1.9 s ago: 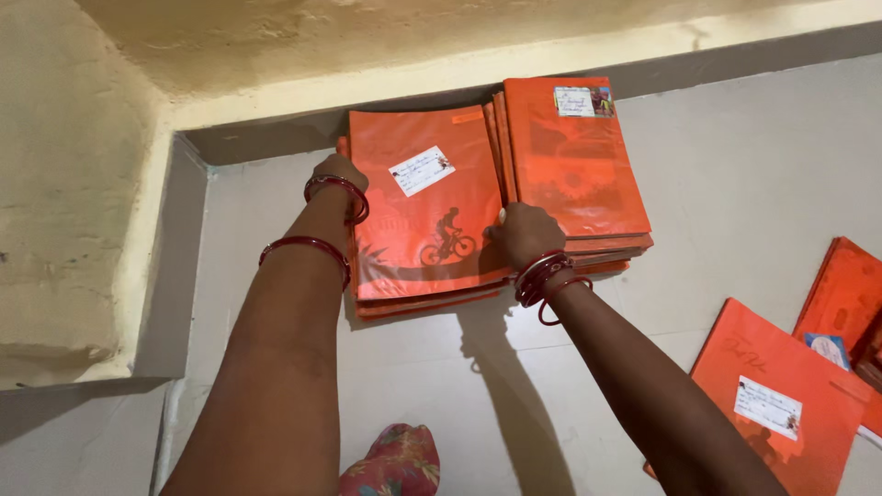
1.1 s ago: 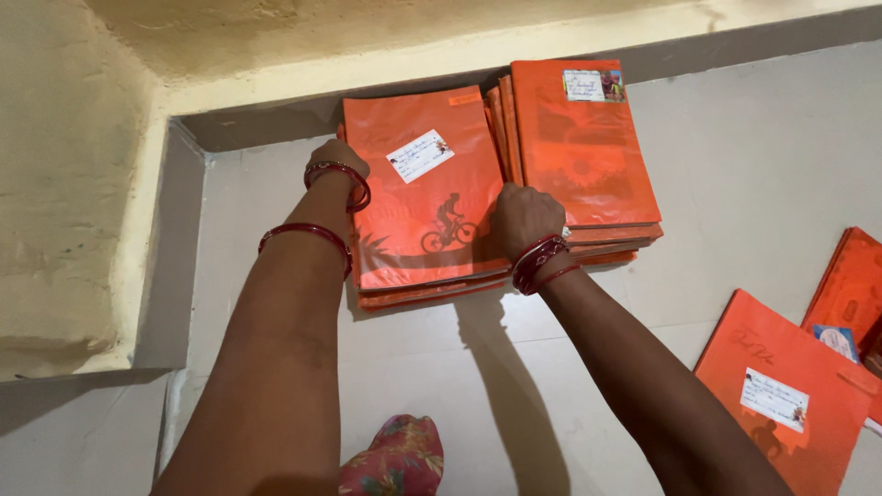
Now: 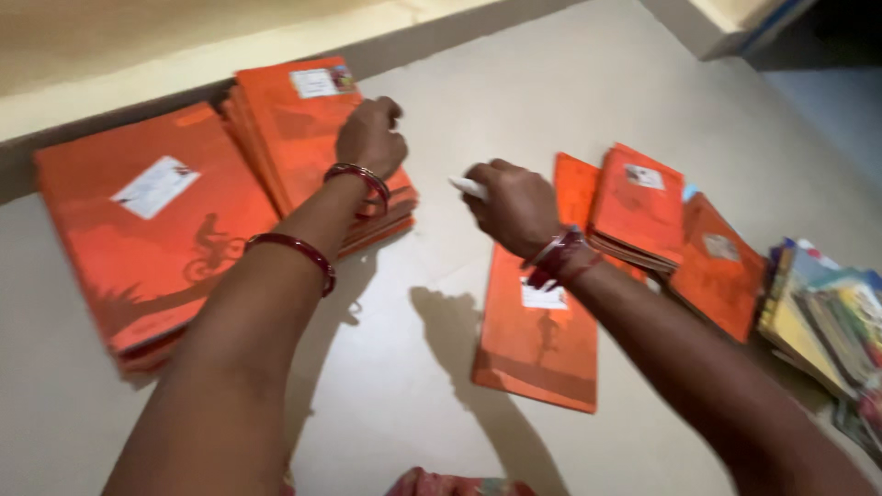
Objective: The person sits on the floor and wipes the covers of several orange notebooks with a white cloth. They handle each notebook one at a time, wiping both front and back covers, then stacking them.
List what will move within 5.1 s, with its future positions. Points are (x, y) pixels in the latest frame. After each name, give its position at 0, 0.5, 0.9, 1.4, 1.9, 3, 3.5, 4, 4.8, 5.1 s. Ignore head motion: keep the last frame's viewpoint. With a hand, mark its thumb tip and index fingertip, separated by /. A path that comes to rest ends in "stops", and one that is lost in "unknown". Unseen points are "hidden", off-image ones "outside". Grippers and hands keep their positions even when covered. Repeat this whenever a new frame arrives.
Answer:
orange notebook with runner picture: (542, 314) (572, 305) (550, 309) (560, 303) (719, 231) (720, 253) (560, 319) (559, 325) (558, 312) (559, 309)
white cloth: (469, 186) (651, 279) (599, 304) (606, 304) (816, 200) (753, 248) (622, 303) (583, 286) (558, 259) (543, 247)
left hand: (391, 135)/(396, 117) (532, 265)/(517, 249) (513, 263)/(491, 254) (549, 260)/(545, 239) (679, 144)/(667, 135) (723, 147)/(725, 162) (512, 263)/(500, 252) (503, 328)/(518, 255) (506, 310)/(518, 235) (506, 309)/(520, 234)
right hand: (466, 196)/(469, 187) (641, 286)/(646, 291) (597, 306)/(604, 299) (601, 304)/(607, 301) outside/(833, 180) (815, 207)/(785, 213) (613, 289)/(614, 293) (575, 293)/(592, 272) (549, 275)/(547, 258) (531, 269)/(528, 250)

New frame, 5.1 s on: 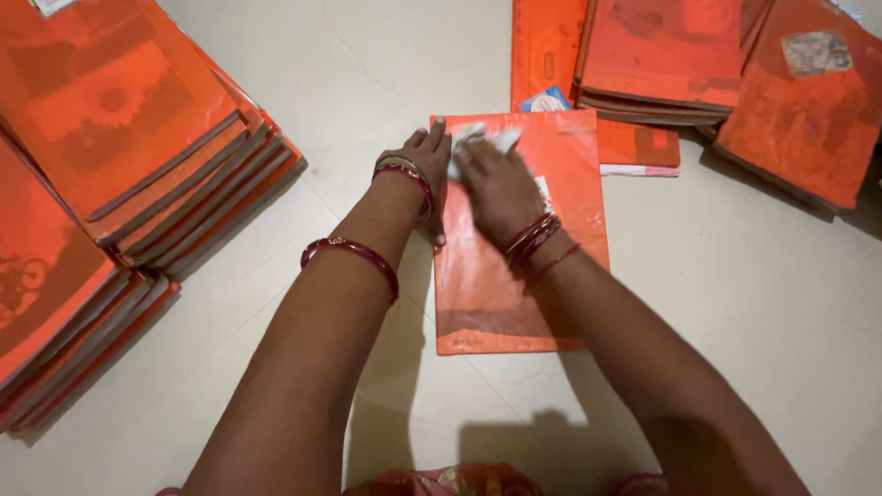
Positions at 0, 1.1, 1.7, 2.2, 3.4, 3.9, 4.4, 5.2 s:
orange notebook with runner picture: (520, 231) (516, 229) (523, 228) (521, 225) (520, 226) (519, 227) (522, 226) (540, 232)
white cloth: (482, 143) (576, 115) (482, 167) (465, 287) (550, 122) (581, 144) (611, 171) (464, 173)
left hand: (439, 250)/(448, 129) (442, 250)/(446, 124) (440, 247)/(446, 131) (441, 242)/(448, 126) (441, 248)/(448, 124) (443, 247)/(446, 124) (442, 246)/(445, 126) (482, 105)/(470, 128)
right hand: (470, 180)/(460, 153) (563, 149)/(565, 115) (481, 201)/(466, 172) (469, 331)/(452, 301) (537, 154)/(537, 142) (561, 170)/(569, 149) (582, 182)/(597, 183) (475, 195)/(490, 162)

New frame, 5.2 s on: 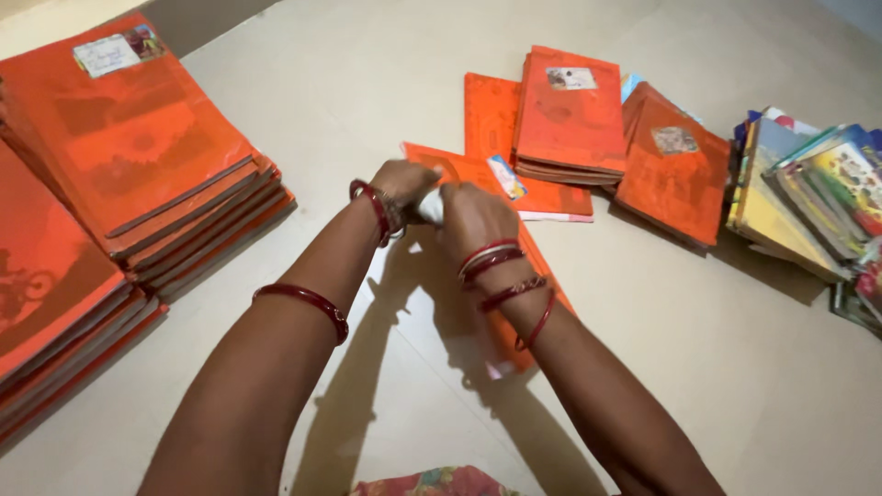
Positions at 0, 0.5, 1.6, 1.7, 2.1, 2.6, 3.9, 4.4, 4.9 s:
orange notebook with runner picture: (489, 255) (467, 256) (469, 255) (470, 256) (470, 261) (467, 250) (467, 259) stops
white cloth: (431, 207) (486, 218) (464, 199) (452, 211) (435, 289) (518, 261) (506, 199) (464, 261) (518, 273)
left hand: (443, 165)/(434, 183) (407, 256)/(396, 200) (419, 271)/(397, 194) (419, 269)/(398, 194) (410, 263)/(399, 195) (416, 262)/(397, 194) (415, 265)/(395, 199) (414, 263)/(399, 197) (414, 251)/(397, 195)
right hand: (440, 223)/(450, 199) (472, 237)/(490, 215) (459, 224)/(453, 203) (450, 240)/(440, 217) (446, 326)/(419, 298) (530, 289)/(515, 266) (493, 219)/(499, 193) (456, 300)/(457, 263) (522, 303)/(513, 273)

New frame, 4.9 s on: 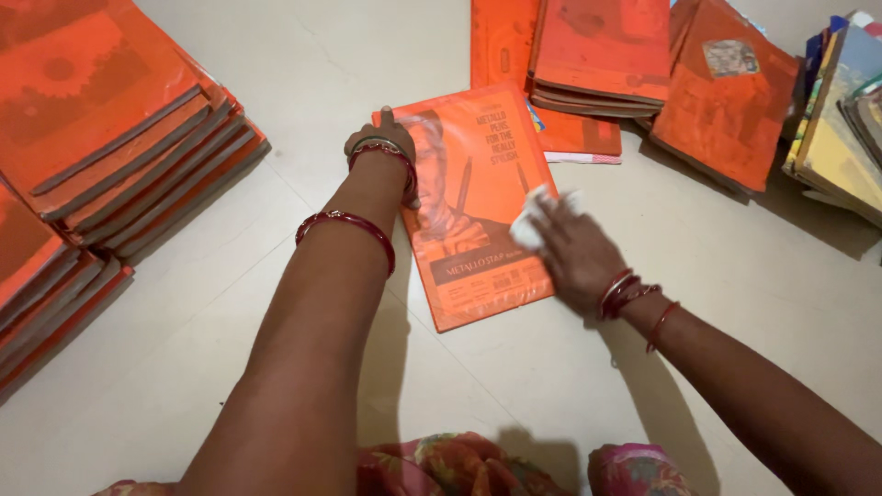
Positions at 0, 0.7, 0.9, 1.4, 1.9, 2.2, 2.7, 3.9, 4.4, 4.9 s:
orange notebook with runner picture: (477, 204) (474, 197) (474, 196) (470, 197) (476, 198) (485, 189) outside outside outside outside
white cloth: (537, 219) (428, 98) (443, 93) (519, 119) (522, 151) (546, 143) outside hidden hidden outside
left hand: (413, 188)/(393, 118) (414, 209)/(390, 126) (417, 210)/(392, 125) (415, 208)/(386, 130) (413, 207)/(387, 120) (418, 205)/(382, 111) outside unknown
right hand: (540, 255)/(532, 219) (413, 134)/(411, 98) (433, 123)/(429, 94) (496, 140)/(514, 113) (516, 123)/(529, 134) (534, 109)/(529, 104) outside unknown

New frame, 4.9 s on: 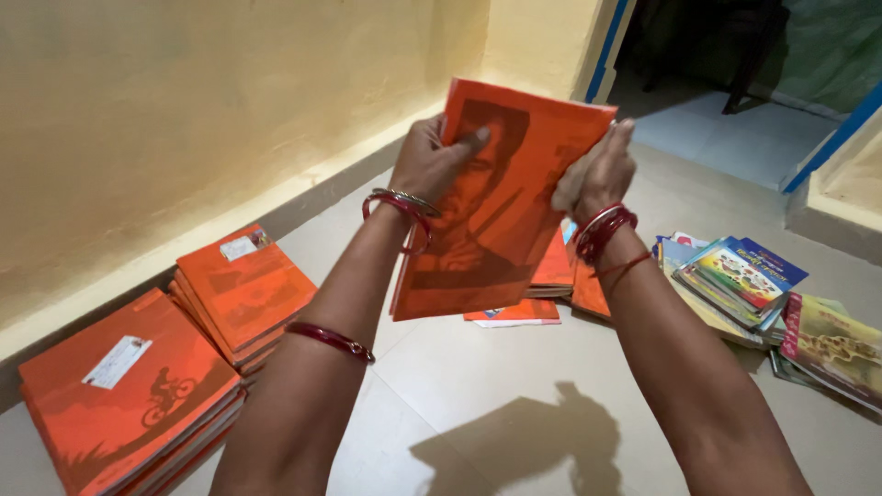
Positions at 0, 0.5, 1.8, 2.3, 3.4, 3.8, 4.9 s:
orange notebook with runner picture: (493, 204) (500, 233) (494, 258) (498, 222) (455, 178) (471, 202) (503, 197)
white cloth: (573, 185) (526, 140) (575, 112) (579, 163) (544, 235) (574, 175) (442, 188)
left hand: (491, 134)/(493, 130) (516, 173)/(508, 153) (512, 221)/(511, 203) (497, 192)/(497, 187) (388, 122)/(408, 145) (393, 146)/(435, 185) (435, 140)/(460, 154)
right hand: (634, 126)/(589, 138) (537, 90)/(528, 121) (541, 103)/(556, 124) (595, 112)/(590, 140) (529, 201)/(533, 204) (558, 195)/(563, 184) (441, 213)/(436, 185)

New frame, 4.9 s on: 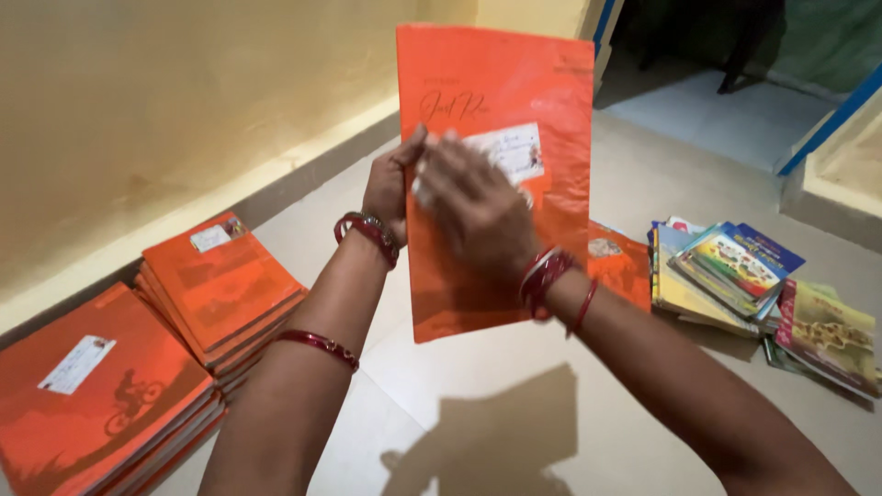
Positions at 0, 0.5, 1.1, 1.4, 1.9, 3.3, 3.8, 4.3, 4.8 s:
orange notebook with runner picture: (496, 182) (460, 184) (459, 167) (450, 161) (392, 182) (120, 371) (106, 376) (109, 381) (112, 372)
white cloth: (430, 172) (514, 134) (470, 223) (513, 186) (492, 230) (190, 333) (177, 338) (134, 405) (143, 416)
left hand: (421, 117)/(449, 133) (395, 119)/(432, 124) (367, 109)/(404, 110) (359, 106)/(400, 106) (310, 133)/(347, 145) (54, 410)/(19, 426) (27, 423)/outside (22, 436)/(4, 420) (25, 439)/(11, 415)
right hand: (429, 200)/(423, 168) (518, 123)/(517, 110) (447, 250)/(446, 218) (507, 193)/(522, 163) (478, 202)/(476, 209) (181, 338)/(203, 324) (170, 340)/(190, 332) (138, 421)/(127, 394) (164, 430)/(134, 412)

